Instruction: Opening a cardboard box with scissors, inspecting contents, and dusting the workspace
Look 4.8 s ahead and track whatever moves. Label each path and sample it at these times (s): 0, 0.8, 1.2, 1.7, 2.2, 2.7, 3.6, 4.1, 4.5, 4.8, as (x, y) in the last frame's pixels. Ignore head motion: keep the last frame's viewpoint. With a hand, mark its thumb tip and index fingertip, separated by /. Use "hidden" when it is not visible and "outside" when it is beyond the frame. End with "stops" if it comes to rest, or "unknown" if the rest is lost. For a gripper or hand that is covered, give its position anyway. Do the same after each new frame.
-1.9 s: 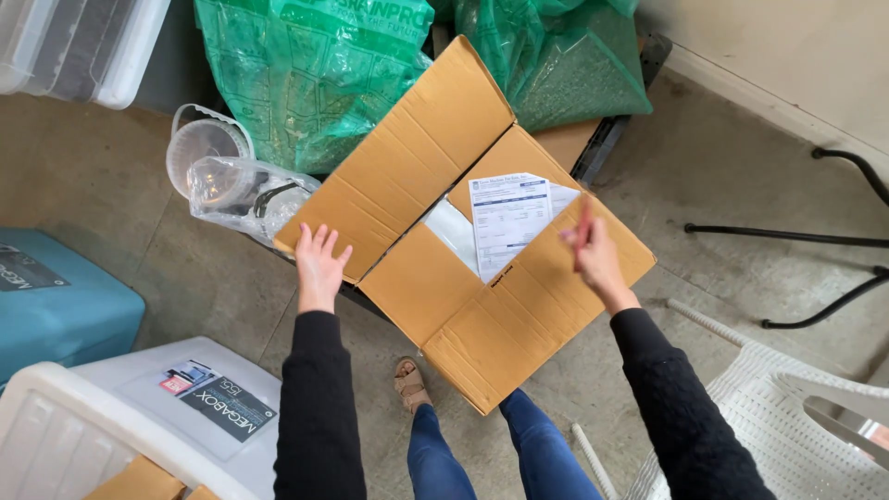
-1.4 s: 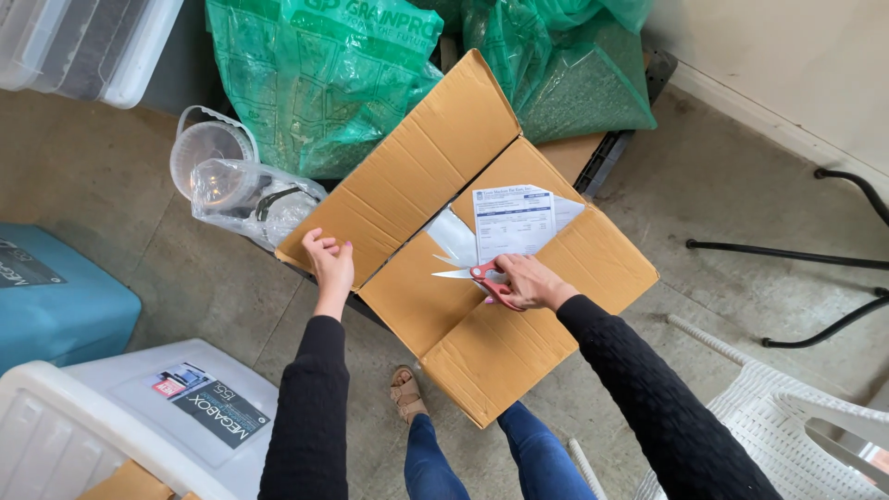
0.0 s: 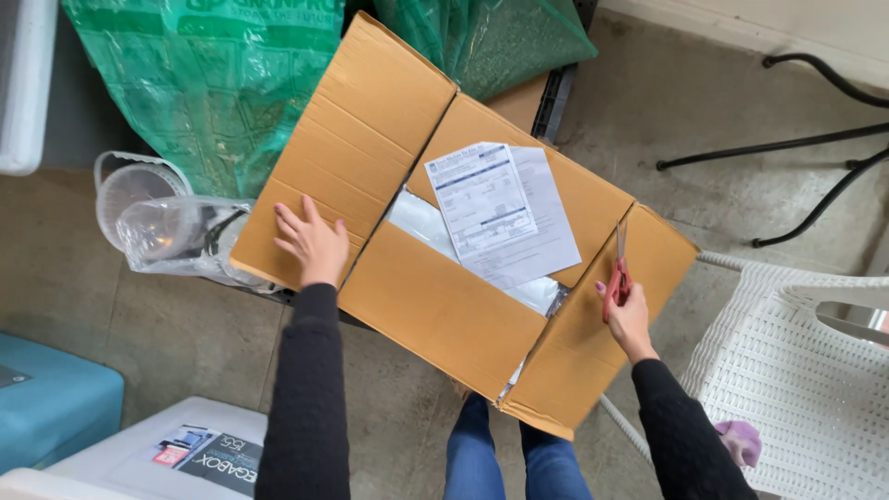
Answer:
brown cardboard box: (475, 243) (506, 263) (483, 269) (480, 261) (477, 259) (477, 253) (468, 268) stops
red-handled scissors: (618, 274) (743, 380) (769, 374) (784, 370) (787, 391) stops
printed paper documents: (501, 212) (501, 212) (501, 212) (501, 212) (501, 212) (490, 214) (404, 353) (378, 332) (375, 375) (411, 407)
left hand: (340, 227)/(303, 197) (485, 283)/(467, 276) (438, 347)/(416, 310) (351, 320)/(307, 303) (331, 309)/(281, 278) (330, 294)/(281, 272) (381, 361)/(374, 295) (336, 354)/(328, 326) (327, 385)/(325, 356) (364, 420)/(354, 387)
right hand: (594, 284)/(618, 292) (716, 405)/(712, 401) (770, 396)/(762, 416) (772, 393)/(800, 389) (641, 257)/(667, 246) (496, 228)/(539, 214) (428, 311)/(419, 293) (468, 321)/(480, 275) (475, 313)/(490, 279) (458, 326)/(463, 323)

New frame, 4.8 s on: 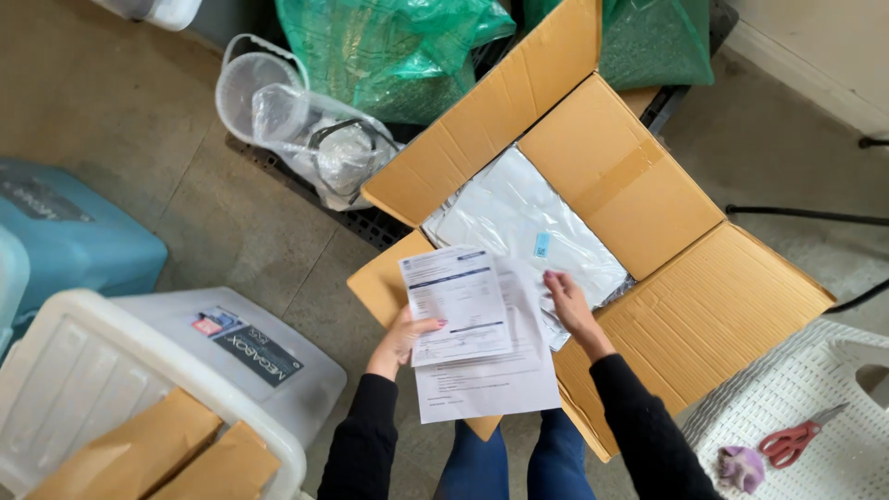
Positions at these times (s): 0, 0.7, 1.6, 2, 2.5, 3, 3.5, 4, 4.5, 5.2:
printed paper documents: (475, 333) outside outside outside outside outside outside outside outside hidden
left hand: (448, 324)/(441, 297) outside/(465, 477) outside outside outside outside outside outside outside outside
right hand: (547, 271)/(546, 274) outside/(545, 484) outside outside outside outside outside outside outside outside

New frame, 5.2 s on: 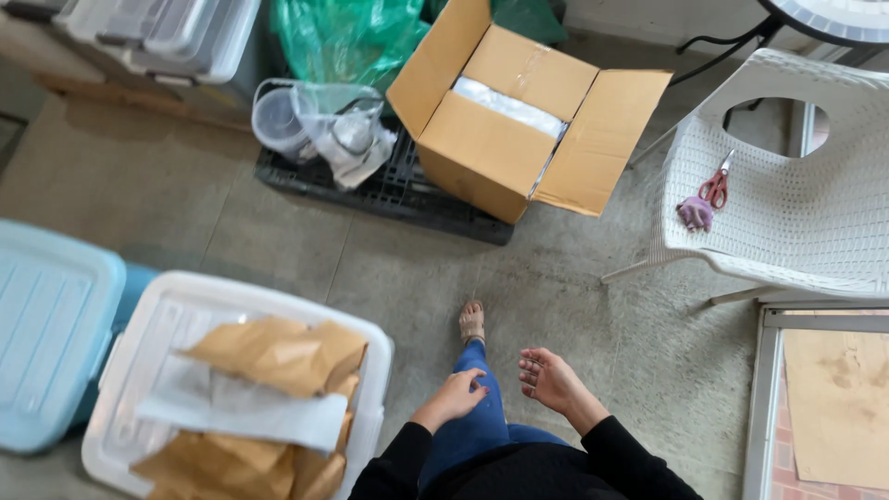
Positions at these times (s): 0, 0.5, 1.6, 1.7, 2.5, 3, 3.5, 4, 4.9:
brown cardboard box: (507, 118) (507, 118) (508, 100) (510, 102) (507, 100) (508, 92) (501, 86) (500, 111) (498, 80)
left hand: (488, 389)/(487, 376) (479, 231)/(476, 227) (530, 98)/(531, 94) (531, 103)/(530, 99) (542, 101)/(531, 105) (526, 102)/(519, 106) (474, 143)/(445, 161) (462, 139)/(448, 173) (424, 107)/(410, 106)
right hand: (529, 352)/(524, 354) (525, 241)/(524, 246) (540, 74)/(544, 67) (542, 56)/(555, 44) (532, 64)/(532, 39) (544, 87)/(530, 87) (565, 24)/(569, 2) (545, 53)/(554, 61) (452, 30)/(443, 10)

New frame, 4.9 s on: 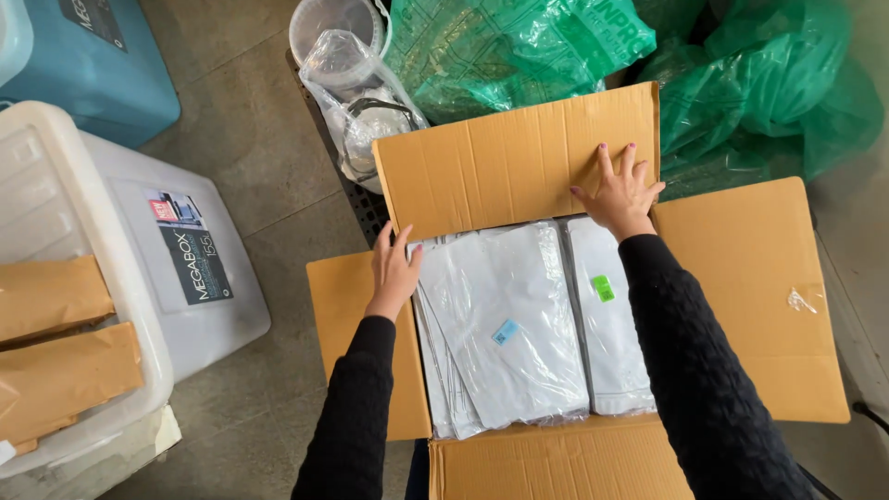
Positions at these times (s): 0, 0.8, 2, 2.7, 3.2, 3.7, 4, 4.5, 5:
plastic pack of white pouches with blue sticker: (500, 328) (500, 328) (428, 353) (442, 368) (409, 388) (433, 406) (450, 417) (453, 406) (440, 375)
left hand: (419, 249)/(409, 227) (434, 245)/(427, 219) (424, 362)/(394, 352) (407, 384)/(398, 399) (347, 360)/(335, 389) (366, 358)/(372, 361) (397, 421)/(392, 367) (358, 415)/(376, 371) (340, 367)/(349, 334)
right hand: (574, 190)/(600, 147) (540, 267)/(552, 239) (382, 410)/(390, 412) (475, 390)/(474, 396) (498, 405)/(475, 402) (471, 480)/(495, 473) (500, 469)/(509, 477) (473, 498)/(532, 440) (466, 467)/(535, 415)

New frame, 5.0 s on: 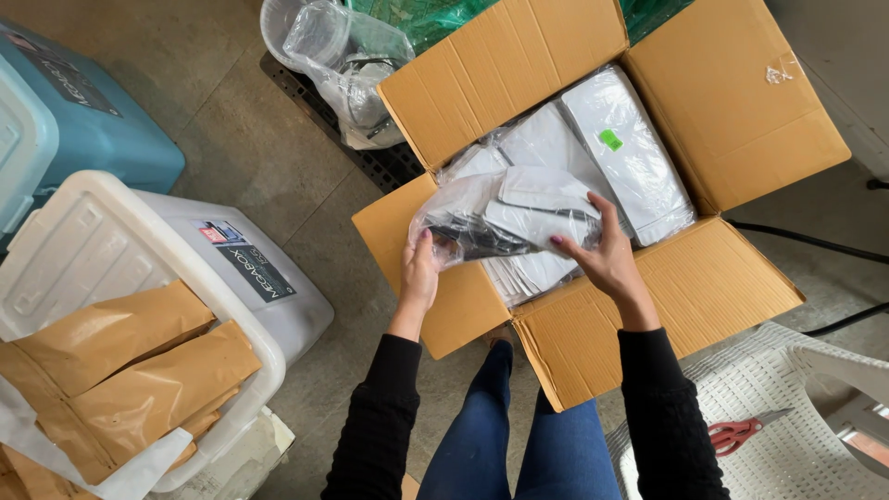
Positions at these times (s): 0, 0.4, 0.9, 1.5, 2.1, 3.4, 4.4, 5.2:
plastic pack of white pouches with blue sticker: (503, 218) (496, 207) (500, 203) (508, 248) (529, 275) hidden hidden hidden
left hand: (426, 233)/(421, 213) (416, 231)/(388, 216) (475, 224)/(463, 218) (492, 320)/(480, 312) (551, 362)/(535, 343) outside outside outside
right hand: (549, 240)/(586, 194) (551, 199)/(581, 167) (557, 199)/(577, 172) (577, 277)/(589, 268) (585, 313)/(602, 292) outside outside outside

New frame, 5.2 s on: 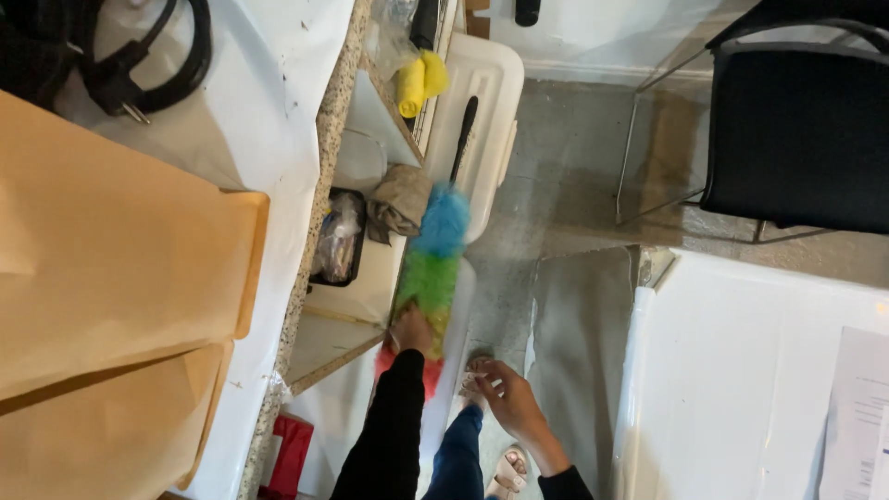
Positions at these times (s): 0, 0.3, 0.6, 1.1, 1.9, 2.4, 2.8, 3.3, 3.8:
rainbow feather duster: (429, 278) (444, 285) (461, 335) (492, 377) (489, 221) (520, 154) (490, 151) (479, 163) (519, 152)
left hand: (418, 318)/(415, 306) (429, 334)/(429, 322) (451, 392)/(446, 382) (456, 428)/(457, 403) (443, 393)/(443, 390) (405, 424)/(411, 422) (418, 423)/(423, 422) (427, 434)/(429, 431) (434, 438)/(438, 440)
right hand: (477, 379)/(478, 369) (479, 375)/(474, 369) (532, 306)/(515, 262) (551, 191)/(544, 169) (516, 421)/(517, 426) (484, 360)/(497, 336) (474, 287)/(475, 291) (487, 302)/(486, 300) (510, 297)/(518, 284)

